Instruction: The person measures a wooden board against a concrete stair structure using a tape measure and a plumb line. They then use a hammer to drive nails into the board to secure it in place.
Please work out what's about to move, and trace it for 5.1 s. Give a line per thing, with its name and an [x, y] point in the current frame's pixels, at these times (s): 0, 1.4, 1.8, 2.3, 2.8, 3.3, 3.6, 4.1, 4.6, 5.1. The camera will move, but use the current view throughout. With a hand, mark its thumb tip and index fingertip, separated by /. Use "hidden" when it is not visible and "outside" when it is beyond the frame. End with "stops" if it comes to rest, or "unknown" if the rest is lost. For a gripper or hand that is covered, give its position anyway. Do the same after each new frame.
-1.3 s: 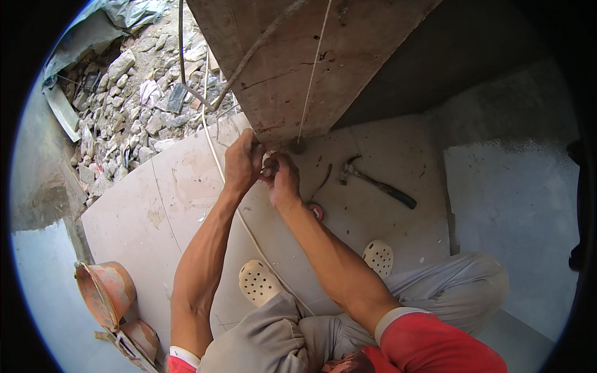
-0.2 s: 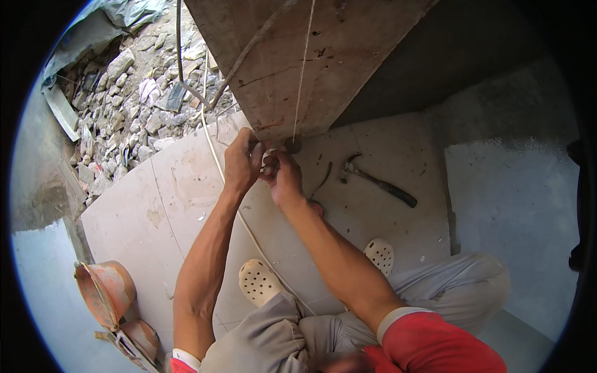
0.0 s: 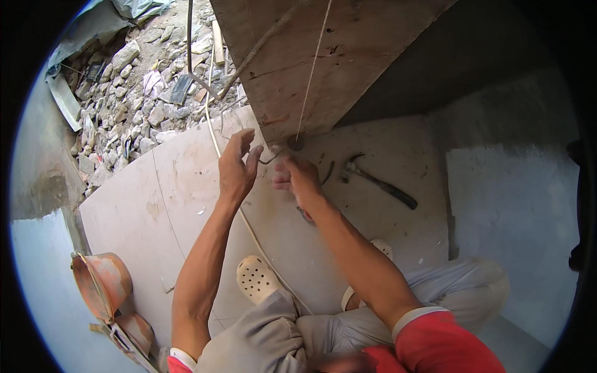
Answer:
tape measure with yellow blade: [307, 215] [292, 234] [544, 143] [534, 82] hidden hidden hidden hidden hidden hidden
left hand: [257, 146]/[251, 133] [267, 233]/[255, 220] [29, 265]/[31, 266] [27, 220]/[33, 218] unknown
right hand: [285, 156]/[283, 159] [286, 252]/[261, 195] [470, 116]/[457, 82] [478, 83]/[463, 40] [507, 73]/[501, 50] [494, 65]/[489, 43] [500, 58]/[496, 37] [519, 49]/[518, 27] unknown

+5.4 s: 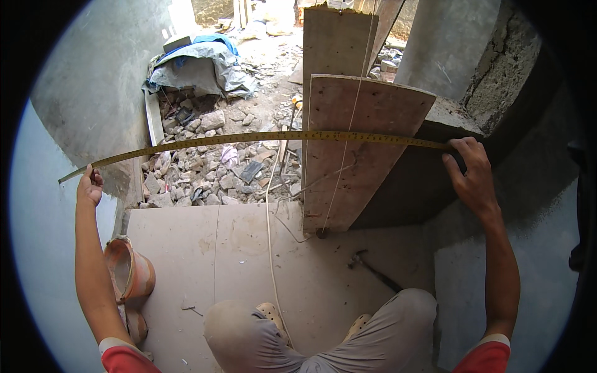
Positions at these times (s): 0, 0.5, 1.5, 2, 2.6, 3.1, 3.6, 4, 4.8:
tape measure with yellow blade: [456, 152] [461, 154] [497, 203] [478, 261] [452, 316] [486, 265] [489, 107] [448, 71] [413, 71]
left hand: [89, 164]/[91, 167] [86, 163]/[88, 167] [75, 152]/[80, 150] [251, 83]/[287, 89] [511, 126]/[496, 141] [405, 54]/[404, 61] [167, 10]/[194, 9] [98, 103]/[114, 93] [89, 132]/[100, 128]
right hand: [450, 157]/[453, 142] [455, 159]/[456, 144] [484, 214]/[480, 192] [459, 268]/[455, 256] [435, 314]/[431, 309] [485, 265]/[477, 261] [483, 117]/[474, 121] [454, 99]/[446, 82] [442, 93]/[440, 92]

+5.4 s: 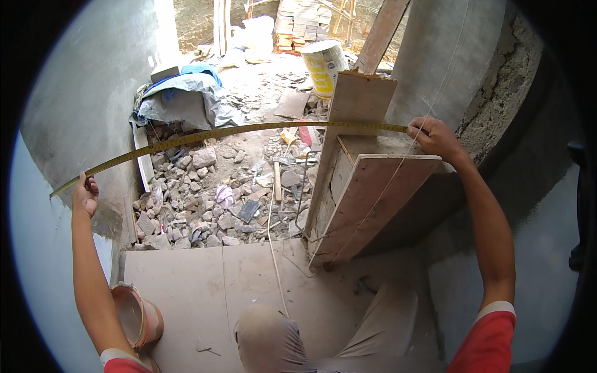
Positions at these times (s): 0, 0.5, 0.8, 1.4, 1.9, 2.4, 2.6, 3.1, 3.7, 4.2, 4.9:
tape measure with yellow blade: [420, 131] [421, 133] [421, 132] [412, 131] [379, 138] [390, 132] [408, 131] [416, 132] [456, 130] [522, 189] [531, 222]
left hand: [83, 171]/[88, 171] [79, 170]/[85, 169] [78, 170]/[84, 171] [81, 172]/[88, 169] [87, 169]/[93, 169] [85, 170]/[91, 167] [82, 171]/[88, 168] [81, 171]/[86, 168] [71, 159]/[76, 160] [91, 98]/[98, 93] [339, 17]/[350, 18]
right hand: [411, 131]/[412, 131] [408, 130]/[407, 128] [406, 128]/[406, 126] [409, 128]/[410, 127] [415, 129]/[418, 130] [410, 130]/[412, 131] [407, 132]/[408, 131] [405, 131]/[406, 130] [438, 129]/[439, 128] [491, 182]/[486, 170] [489, 202]/[484, 196]

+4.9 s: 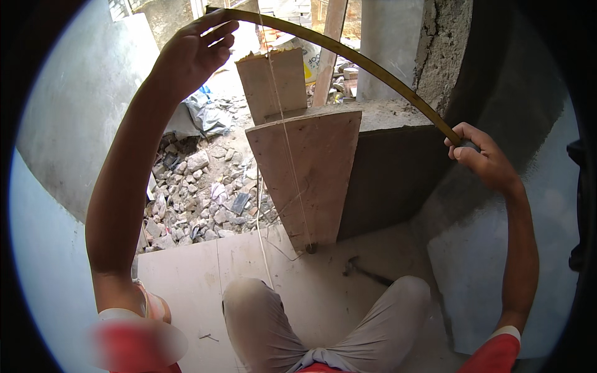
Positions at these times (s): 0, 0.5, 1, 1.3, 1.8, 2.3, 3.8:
tape measure with yellow blade: [466, 147] [442, 216] hidden hidden hidden [363, 300] [363, 300]
plumb bob on white string: [311, 248] [311, 248] [311, 248] [311, 248] [310, 248] [312, 259] [301, 269]
left hand: [207, 22]/[230, 14] [251, 36]/[253, 42] [229, 216]/[232, 217] [269, 218]/[267, 213] [309, 182]/[302, 178] [303, 162]/[294, 156] [270, 178]/[272, 172]
right hand: [459, 154]/[452, 148] [452, 208]/[443, 205] [404, 313]/[405, 306] [380, 311]/[382, 300] [359, 304]/[359, 285] [340, 251]/[332, 233] [300, 268]/[296, 266]

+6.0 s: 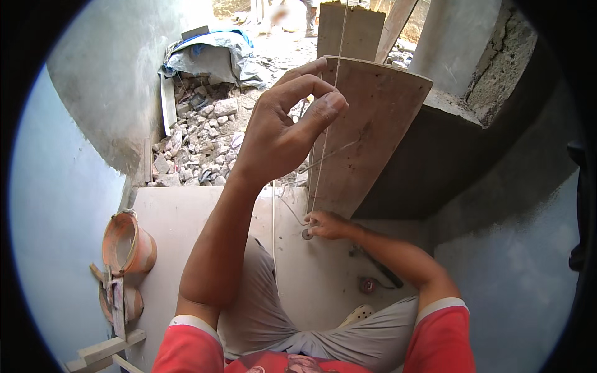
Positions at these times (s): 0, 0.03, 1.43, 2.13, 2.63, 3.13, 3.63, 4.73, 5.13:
claw hammer with black handle: [377, 264] [377, 264] [377, 264] [377, 264] [377, 264] [375, 263] [358, 255] [296, 244] [294, 243]
plumb bob on white string: [307, 234] [307, 233] [302, 234] [302, 234] [299, 232] [296, 229] [275, 228] [277, 221] [282, 222]
left hand: [338, 106]/[337, 105] [338, 106]/[337, 105] [340, 103]/[339, 103] [340, 104]/[341, 103] [342, 104]/[342, 101] [343, 104]/[341, 98] [343, 96]/[342, 109] [345, 102]/[343, 120] [341, 101]/[342, 117]
right hand: [310, 233]/[307, 219] [311, 233]/[307, 219] [341, 239]/[338, 225] [345, 240]/[341, 227] [379, 271]/[382, 262] [384, 275]/[387, 264] [380, 266]/[382, 256] [294, 259]/[304, 252] [293, 258]/[303, 251]

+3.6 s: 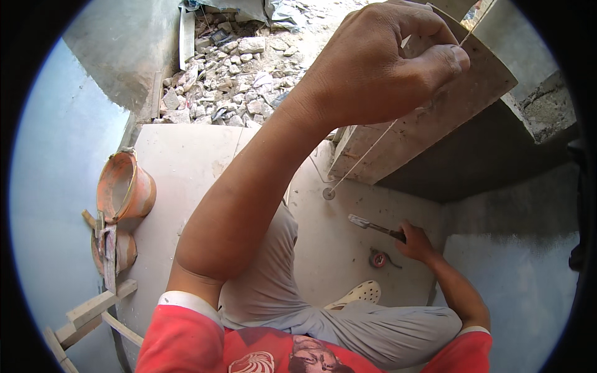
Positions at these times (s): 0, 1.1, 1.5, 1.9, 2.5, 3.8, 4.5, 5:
claw hammer with black handle: [382, 229] [315, 203] stops
plumb bob on white string: [328, 194] [339, 187] [343, 188] [344, 188] [353, 190] [378, 199] stops
left hand: [465, 56]/[449, 70] [471, 65]/[454, 82] [461, 61]/[449, 78] [461, 62]/[448, 78] [455, 60]/[444, 69] [449, 61]/[444, 69] [454, 62]/[443, 67] [456, 63]/[445, 68]
right hand: [396, 243]/[399, 232] [306, 217]/[317, 211] stops

